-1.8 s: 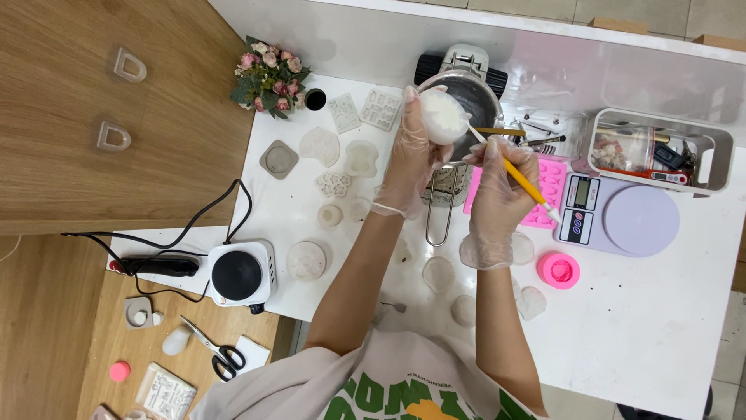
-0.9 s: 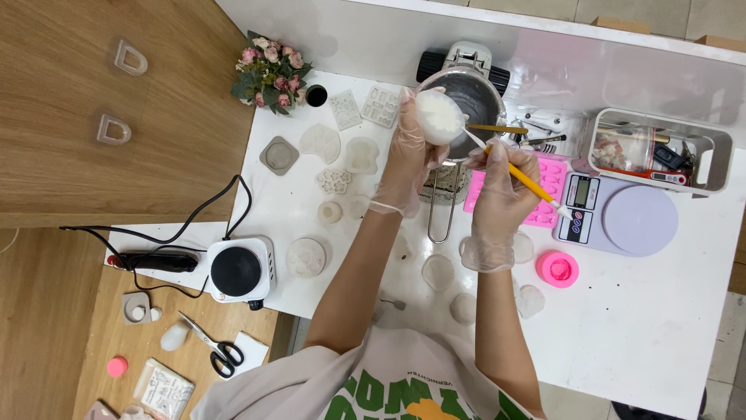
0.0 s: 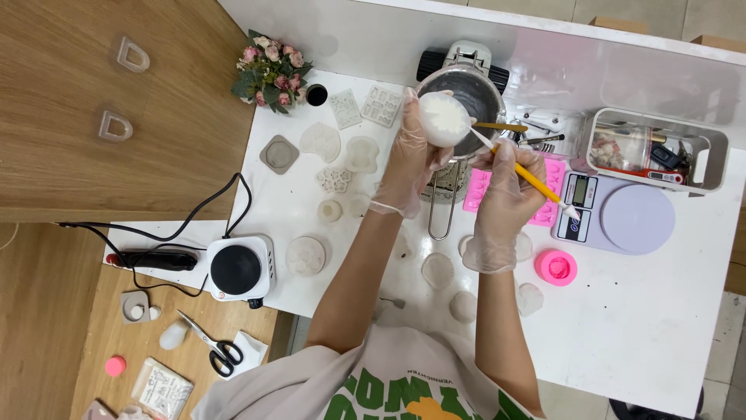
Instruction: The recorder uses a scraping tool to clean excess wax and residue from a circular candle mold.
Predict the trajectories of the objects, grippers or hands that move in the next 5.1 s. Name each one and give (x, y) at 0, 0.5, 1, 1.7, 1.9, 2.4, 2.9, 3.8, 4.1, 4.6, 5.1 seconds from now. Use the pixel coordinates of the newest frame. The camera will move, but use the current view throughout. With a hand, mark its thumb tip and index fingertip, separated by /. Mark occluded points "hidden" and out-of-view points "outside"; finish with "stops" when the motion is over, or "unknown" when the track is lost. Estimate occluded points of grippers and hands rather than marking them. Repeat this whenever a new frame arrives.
yellow scraping tool with white tips: (527, 175) (525, 177) (528, 169) (510, 179) (510, 183) (505, 180) (502, 184) (499, 183) (505, 178) stops
left hand: (401, 85)/(446, 84) (409, 81)/(440, 89) (410, 92)/(444, 103) (392, 93)/(441, 79) (395, 90)/(438, 83) (395, 98)/(432, 87) (400, 101)/(438, 96) (401, 102)/(435, 110) (401, 104)/(436, 111) (396, 104)/(441, 105) (408, 97)/(441, 103)
right hand: (507, 145)/(508, 156) (505, 145)/(505, 156) (511, 138)/(509, 148) (492, 152)/(493, 158) (487, 149)/(490, 157) (487, 147)/(488, 157) (480, 151)/(482, 161) (480, 151)/(483, 159) (490, 146)/(492, 154) (484, 151)/(487, 158) (485, 142)/(487, 150)

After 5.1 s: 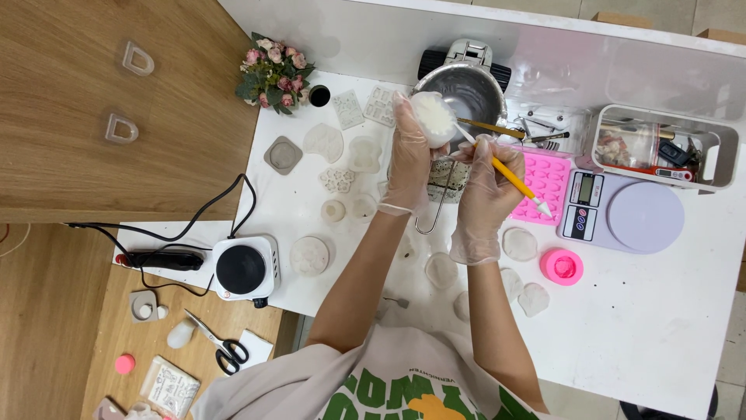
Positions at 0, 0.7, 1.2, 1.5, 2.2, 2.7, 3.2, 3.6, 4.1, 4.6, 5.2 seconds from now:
yellow scraping tool with white tips: (505, 171) (507, 174) (507, 179) (509, 174) (506, 176) (511, 175) (511, 177) (511, 176) (514, 179) (516, 183) (517, 174)
left hand: (407, 94)/(440, 100) (398, 99)/(442, 104) (401, 94)/(429, 104) (399, 103)/(444, 108) (408, 90)/(430, 80) (407, 90)/(429, 85) (418, 94)/(433, 95) (415, 95)/(432, 95) (425, 92)/(430, 98) (409, 101)/(450, 114) (410, 103)/(454, 110)
right hand: (484, 138)/(487, 146) (485, 143)/(488, 150) (486, 148)/(489, 156) (486, 143)/(491, 149) (486, 146)/(489, 153) (493, 145)/(495, 149) (492, 147)/(494, 152) (492, 147)/(493, 152) (497, 151)/(497, 156) (499, 155)/(500, 164) (498, 145)/(502, 151)

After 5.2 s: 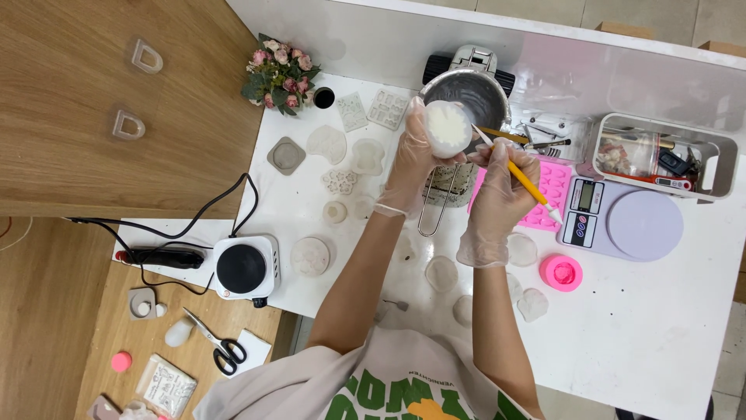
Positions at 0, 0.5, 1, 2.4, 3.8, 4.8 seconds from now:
small round silicone mold with white wax: (448, 127) (440, 123) (451, 113) (458, 109) (461, 109) (455, 111)
yellow scraping tool with white tips: (519, 175) (538, 177) (538, 175) (514, 165) stops
left hand: (413, 103)/(457, 111) (409, 108)/(455, 92) (424, 95)/(445, 93) (448, 102)/(440, 111) (449, 101)/(440, 109) (438, 101)/(439, 109)
right hand: (500, 146)/(505, 152) (524, 146)/(527, 154) (526, 144)/(526, 153) (500, 127)/(506, 134) (504, 122)/(508, 137) (506, 124)/(509, 135)

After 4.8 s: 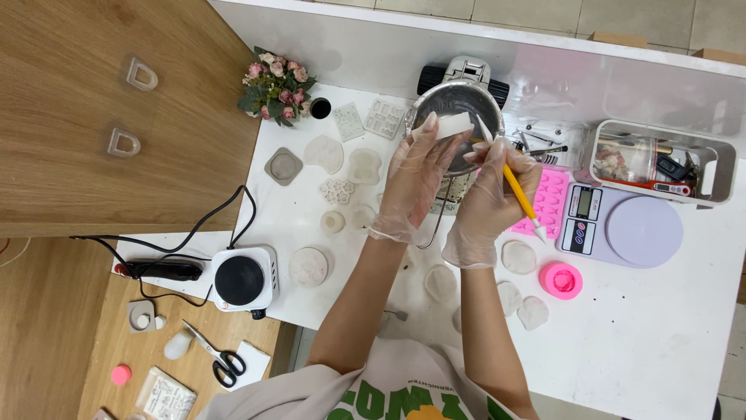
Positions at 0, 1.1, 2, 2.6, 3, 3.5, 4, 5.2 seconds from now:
small round silicone mold with white wax: (449, 126) (431, 139) (427, 134) (441, 138) (442, 134) (441, 133) (443, 133) (434, 141)
yellow scraping tool with white tips: (512, 180) (499, 214) (499, 187) (516, 176) (523, 175) (530, 174) (534, 177) (538, 192)
left hand: (432, 117)/(433, 123) (383, 110)/(444, 129) (383, 108)/(433, 128) (408, 102)/(438, 130) (411, 98)/(436, 131) (411, 101)/(441, 132) (411, 95)/(437, 126) (394, 107)/(456, 121)
right hand: (500, 140)/(503, 151) (476, 170)/(488, 182) (461, 146)/(469, 160) (477, 142)/(487, 153) (482, 144)/(495, 153) (502, 142)/(512, 153) (504, 142)/(510, 151) (516, 154)/(520, 167)

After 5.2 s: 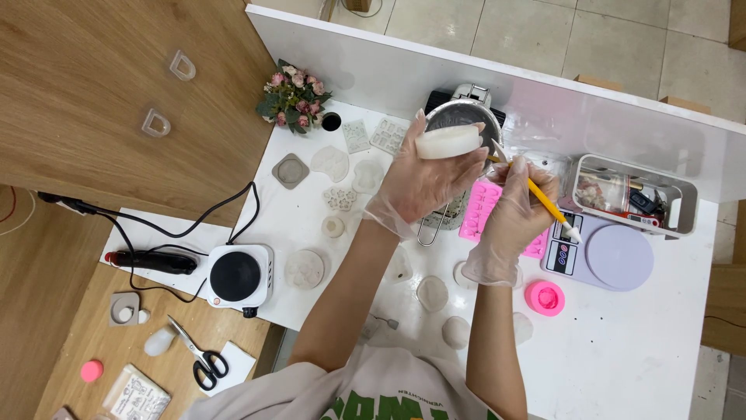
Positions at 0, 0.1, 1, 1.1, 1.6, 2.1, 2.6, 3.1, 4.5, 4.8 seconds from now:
small round silicone mold with white wax: (449, 142) (442, 145) (444, 160) (446, 161) (448, 157) (459, 138) (473, 122) (405, 170) (348, 266) (336, 259)
yellow scraping tool with white tips: (537, 191) (540, 197) (559, 206) (560, 208) (559, 201) (552, 182) (550, 171) (545, 180) (561, 233) (561, 234)
left hand: (418, 109)/(469, 127) (412, 109)/(469, 124) (403, 117)/(463, 135) (401, 117)/(462, 131) (405, 120)/(462, 116) (425, 127)/(463, 112) (441, 108)/(470, 97) (356, 152)/(411, 144) (363, 273)/(348, 245) (345, 271)/(340, 238)
right hand: (520, 158)/(523, 169) (525, 162)/(526, 173) (541, 166)/(547, 187) (543, 169)/(546, 188) (544, 165)/(546, 183) (537, 150)/(538, 159) (535, 146)/(538, 150) (526, 151)/(528, 170) (545, 196)/(531, 207) (546, 200)/(535, 205)

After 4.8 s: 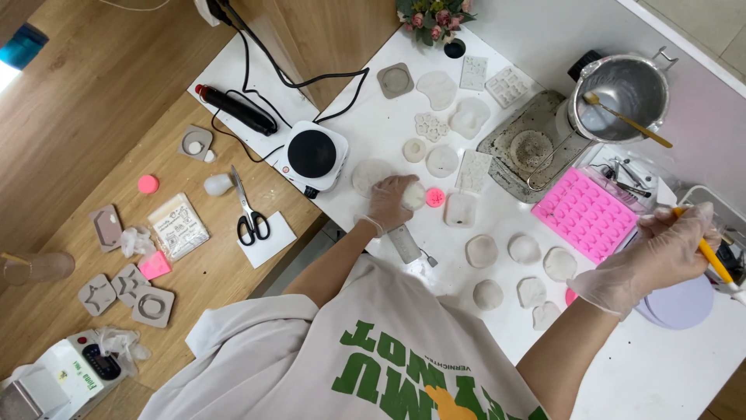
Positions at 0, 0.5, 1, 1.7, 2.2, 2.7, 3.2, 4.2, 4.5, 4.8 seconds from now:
small round silicone mold with white wax: (411, 195) (417, 209) stops
yellow scraping tool with white tips: (706, 250) (714, 262) (727, 274) (705, 261) (699, 250) (711, 241) (729, 237) outside outside outside
large round silicone mold with flower cavities: (371, 177) (378, 179) (377, 188) (424, 156) (602, 144) (657, 124) (714, 122) outside outside outside
left hand: (407, 211)/(416, 179) (386, 193)/(363, 167) (395, 198)/(360, 166) (436, 170)/(404, 146) (566, 101)/(575, 100) (609, 102)/(604, 92) (649, 104)/(669, 78) (675, 149)/(696, 94) (720, 257)/outside outside
right hand: (707, 209)/(688, 210) (717, 222)/(699, 226) (729, 232)/(721, 235) (705, 222)/(690, 235) (694, 207)/(683, 220) (706, 204)/(704, 208) (728, 209)/(719, 209) outside outside outside

